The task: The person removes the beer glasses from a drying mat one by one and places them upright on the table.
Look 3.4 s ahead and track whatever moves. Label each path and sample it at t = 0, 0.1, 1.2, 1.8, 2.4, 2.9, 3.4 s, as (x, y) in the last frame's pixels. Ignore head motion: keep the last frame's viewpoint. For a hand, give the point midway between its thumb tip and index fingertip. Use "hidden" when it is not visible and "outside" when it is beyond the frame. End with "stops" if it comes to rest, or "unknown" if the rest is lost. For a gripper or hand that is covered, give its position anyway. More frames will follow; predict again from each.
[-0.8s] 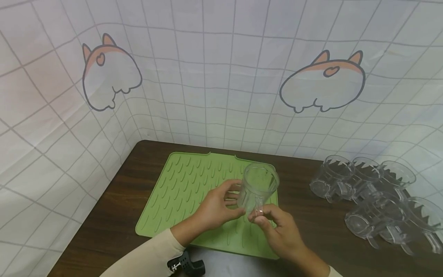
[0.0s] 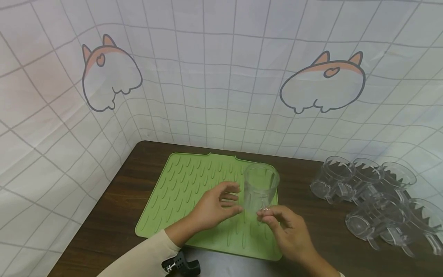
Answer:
clear beer glass with handle: (260, 190) (264, 190) (290, 191) (304, 196) (315, 202) (323, 207) (333, 216)
left hand: (240, 194) (237, 193) (205, 192) (195, 195) (185, 201) stops
right hand: (260, 214) (263, 214) (290, 216) (304, 218) (318, 227) (327, 232) (337, 237)

